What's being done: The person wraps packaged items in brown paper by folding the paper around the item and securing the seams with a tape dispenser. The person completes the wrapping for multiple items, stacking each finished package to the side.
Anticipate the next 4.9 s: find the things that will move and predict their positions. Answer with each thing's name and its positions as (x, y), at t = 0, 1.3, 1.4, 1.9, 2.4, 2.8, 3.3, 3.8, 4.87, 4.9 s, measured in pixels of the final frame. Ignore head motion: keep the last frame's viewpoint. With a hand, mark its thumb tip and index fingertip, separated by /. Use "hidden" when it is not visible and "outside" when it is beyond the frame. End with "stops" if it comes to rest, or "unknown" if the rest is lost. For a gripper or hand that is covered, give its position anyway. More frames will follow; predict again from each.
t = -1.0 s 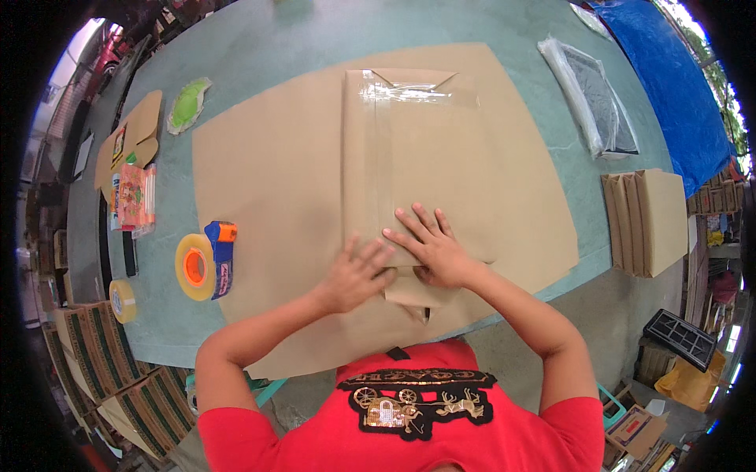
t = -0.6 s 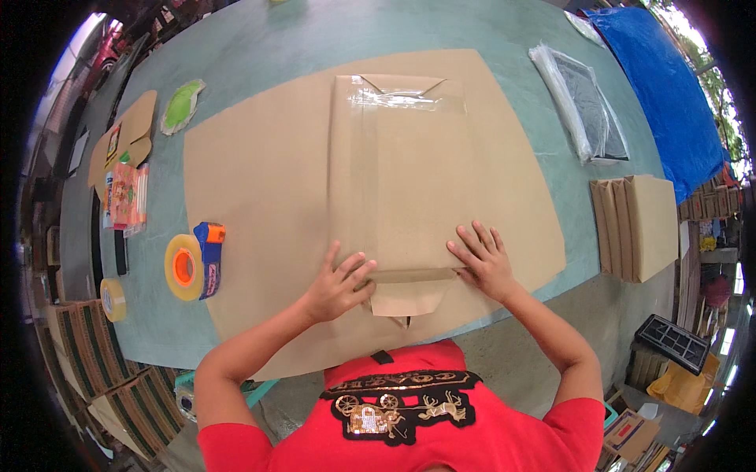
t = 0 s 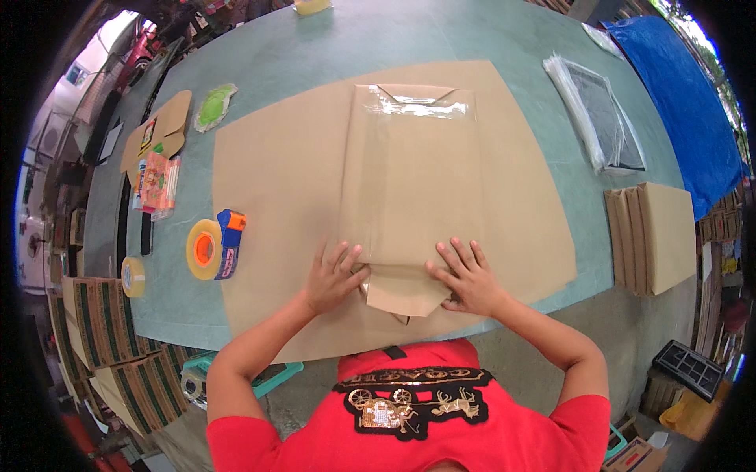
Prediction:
blue and orange tape dispenser: (216, 247) (216, 247) (216, 247) (372, 223) (361, 223) (359, 225) (360, 226) (333, 236) (347, 181) (339, 176)
left hand: (356, 279)/(357, 273) (382, 204)/(363, 205) (300, 204)/(290, 203) (355, 233)/(371, 205) (370, 239)/(385, 211) (395, 231)/(396, 215) (397, 235)/(401, 217) (341, 248)/(343, 230) (357, 229)/(352, 220) (346, 227)/(343, 218)
right hand: (443, 305)/(428, 267) (413, 215)/(406, 217) (425, 206)/(415, 210) (454, 204)/(431, 210) (460, 213)/(447, 218) (484, 218)/(464, 226) (473, 232)/(504, 218) (421, 222)/(438, 197) (455, 227)/(477, 204) (458, 226)/(480, 203)

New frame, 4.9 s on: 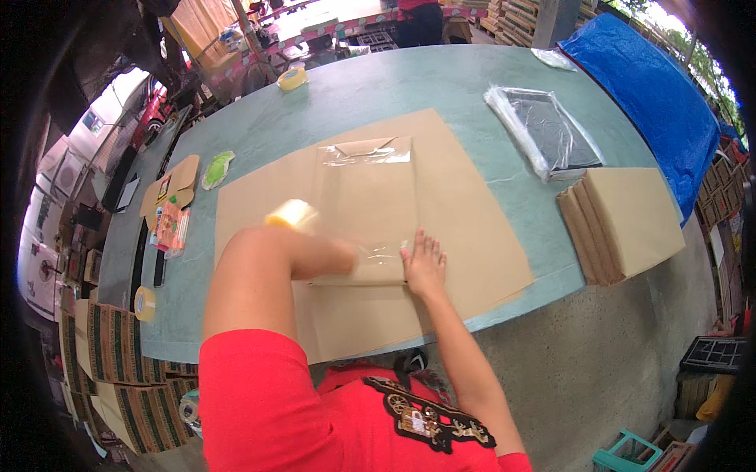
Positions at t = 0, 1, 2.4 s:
brown paper-wrapped package: (364, 210) (372, 217) (625, 218)
blue and orange tape dispenser: (300, 223) (244, 283) (244, 283)
left hand: (313, 267)/(312, 261) (320, 225)/(331, 218) (540, 150)/(524, 157)
right hand: (402, 253)/(422, 231) (426, 228)/(427, 240) (658, 249)/(658, 252)

